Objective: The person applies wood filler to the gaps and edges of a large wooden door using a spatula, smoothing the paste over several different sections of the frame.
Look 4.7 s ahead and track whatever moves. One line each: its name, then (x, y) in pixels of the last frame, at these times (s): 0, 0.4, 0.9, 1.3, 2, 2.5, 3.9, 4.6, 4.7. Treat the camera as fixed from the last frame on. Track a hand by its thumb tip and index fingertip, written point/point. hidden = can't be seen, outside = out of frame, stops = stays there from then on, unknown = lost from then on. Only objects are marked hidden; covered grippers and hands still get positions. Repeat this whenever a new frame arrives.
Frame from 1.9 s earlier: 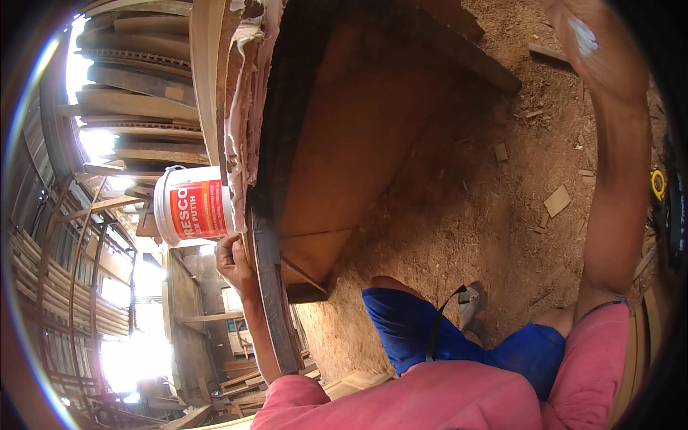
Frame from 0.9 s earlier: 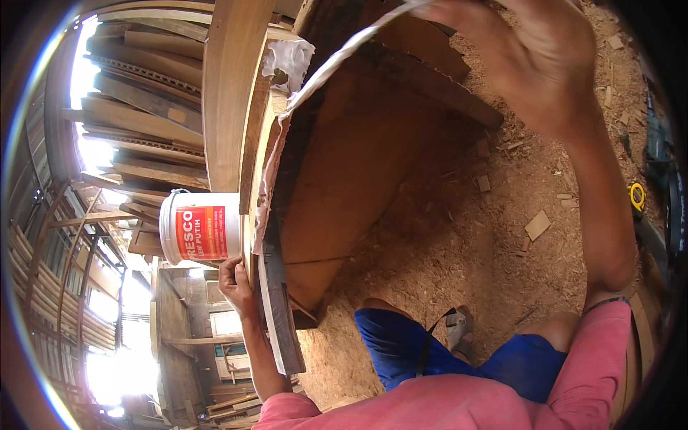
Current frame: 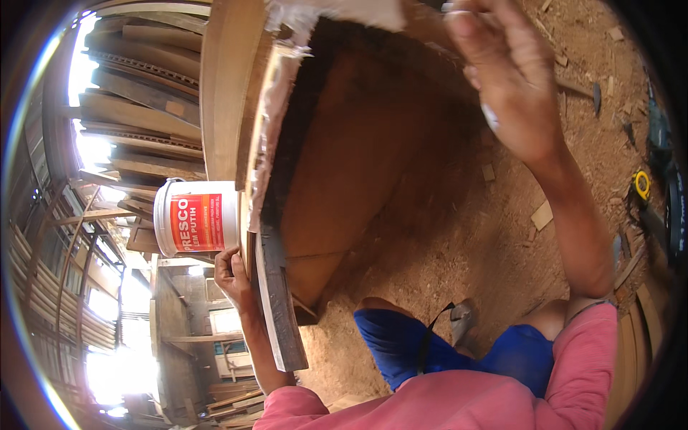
glue-coated wooden spatula: (392, 13) (432, 42) (365, 18) (343, 82) (283, 185) (450, 103) (347, 219) (346, 196) (351, 173)
right hand: (458, 18)/(457, 17) (453, 27)/(436, 30) (428, 19)/(414, 19) (377, 101)/(364, 104) (279, 260)/(291, 212) (495, 130)/(442, 120) (360, 244)/(356, 229) (382, 204)/(370, 186) (393, 190)/(372, 165)

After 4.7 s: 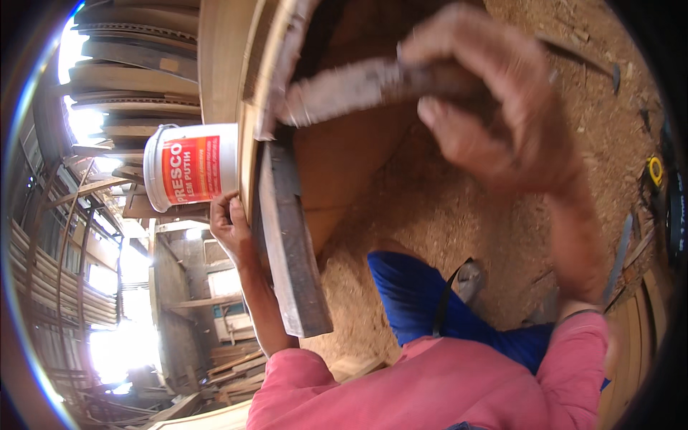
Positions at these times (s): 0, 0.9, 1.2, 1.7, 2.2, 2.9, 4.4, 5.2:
glue-coated wooden spatula: (392, 82) hidden hidden hidden (369, 72) (404, 35) (419, 34) hidden
right hand: (441, 107)/(421, 73) outside outside outside (405, 56)/(404, 55) (427, 49)/(428, 39) (357, 91)/(347, 56) outside

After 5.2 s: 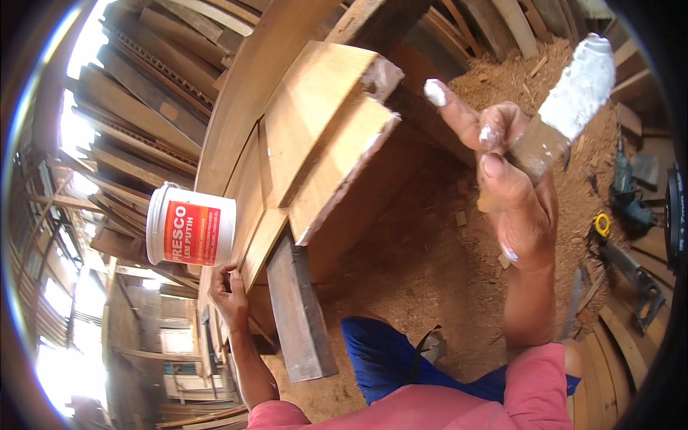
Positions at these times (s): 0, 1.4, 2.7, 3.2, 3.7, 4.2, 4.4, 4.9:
glue-coated wooden spatula: (546, 134) (101, 243) (79, 282) (270, 221) (285, 224) (280, 240) (288, 221) (286, 207)
left hand: (233, 272)/(234, 268) (264, 288)/(248, 272) (154, 266)/(138, 256) (301, 331)/(321, 304) (266, 280)/(266, 240) (269, 277)/(264, 246) (276, 275)/(271, 244) (275, 278)/(272, 244)
right hand: (495, 155)/(484, 136) (95, 255)/(87, 220) (109, 297)/(105, 240) (269, 236)/(254, 199) (282, 227)/(279, 216) (273, 234)/(270, 225) (273, 211)/(276, 203) (274, 206)/(277, 197)

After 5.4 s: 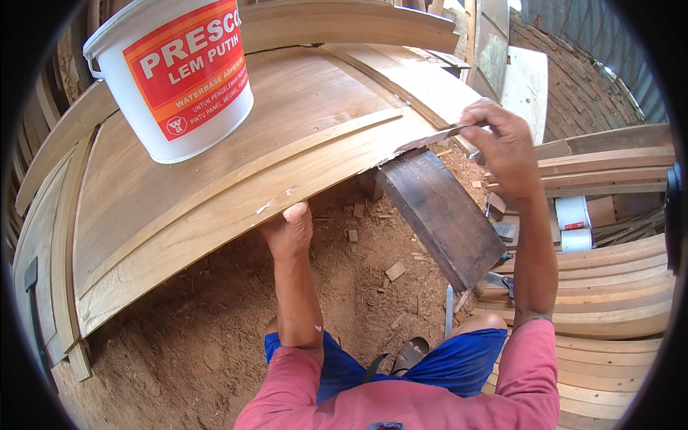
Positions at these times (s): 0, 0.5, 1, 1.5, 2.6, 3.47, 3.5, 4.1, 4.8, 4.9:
glue-coated wooden spatula: (439, 137) (466, 125) (470, 125) (487, 127) (440, 173) (478, 140) (480, 140) (526, 132) outside hidden
left hand: (297, 208)/(262, 167) (297, 205)/(264, 164) (285, 208)/(263, 167) (298, 206)/(265, 168) (302, 197)/(279, 165) (296, 206)/(281, 161) (296, 206)/(281, 161) (295, 208)/(280, 168) (328, 204)/(333, 179) (330, 213)/(338, 192)
right hand: (465, 131)/(463, 128) (477, 121)/(475, 119) (497, 123)/(495, 117) (517, 126)/(514, 119) (464, 173)/(461, 162) (495, 141)/(494, 150) (497, 141)/(497, 149) (541, 136)/(536, 126) unknown

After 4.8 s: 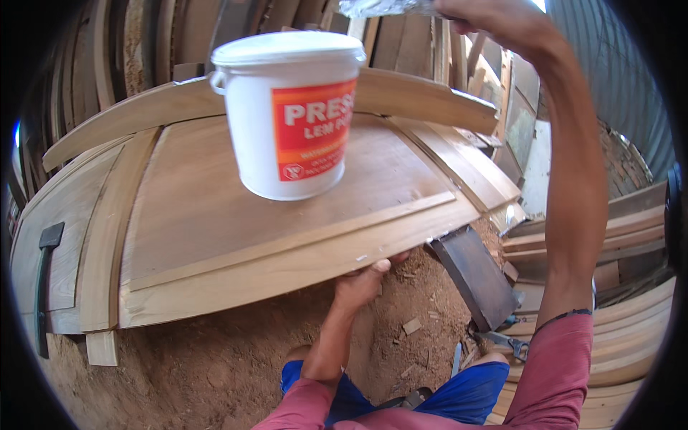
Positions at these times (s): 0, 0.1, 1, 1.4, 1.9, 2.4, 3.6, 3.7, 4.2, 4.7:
glue-coated wooden spatula: (406, 6) outside (428, 15) (309, 57) (345, 36) (430, 70) (524, 223) (515, 226) (511, 235) (502, 236)
round white bucket lid: (288, 46) (288, 46) (239, 22) (166, 147) (178, 199) stops
left hand: (391, 260)/(392, 240) (390, 267)/(394, 250) (186, 52)/(182, 47) (134, 120)/(129, 119) (255, 243)/(242, 223) (366, 346)/(373, 321) (277, 259)/(292, 230) (279, 260)/(291, 229) (284, 264)/(291, 228) (292, 300)/(298, 242)
right hand: (436, 1)/outside outside (451, 15)/(432, 8) (322, 42)/(308, 44) (343, 35)/(323, 36) (454, 74)/(430, 68) (534, 231)/(531, 221) (527, 236)/(523, 226) (525, 248)/(522, 236) (517, 245)/(510, 232)

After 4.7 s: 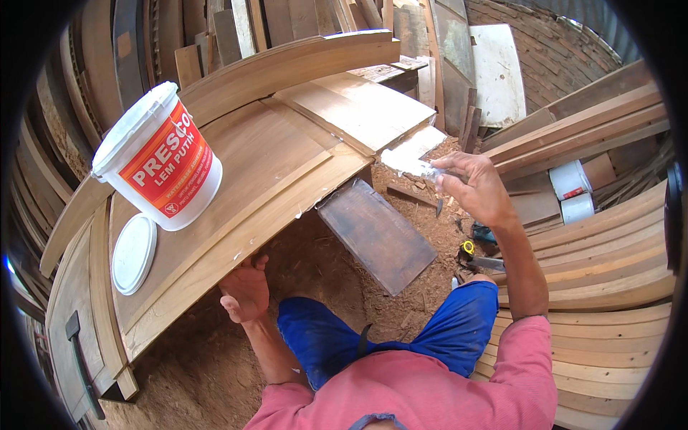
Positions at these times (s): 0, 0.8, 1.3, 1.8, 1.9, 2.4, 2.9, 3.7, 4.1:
glue-coated wooden spatula: (425, 171) (470, 138) (465, 139) (447, 152) (466, 149) (426, 166) (463, 134) (440, 151) (449, 150)
left hand: (220, 299)/(215, 250) (274, 260)/(281, 238) (298, 265)/(308, 259) (301, 262)/(309, 259) stops
right hand: (446, 176)/(437, 164) (478, 147)/(474, 140) (472, 157)/(466, 147) (458, 166)/(449, 153) (473, 150)/(467, 140) (453, 169)/(440, 159) (478, 155)/(470, 142) (457, 154)/(452, 143) (459, 155)/(451, 144)

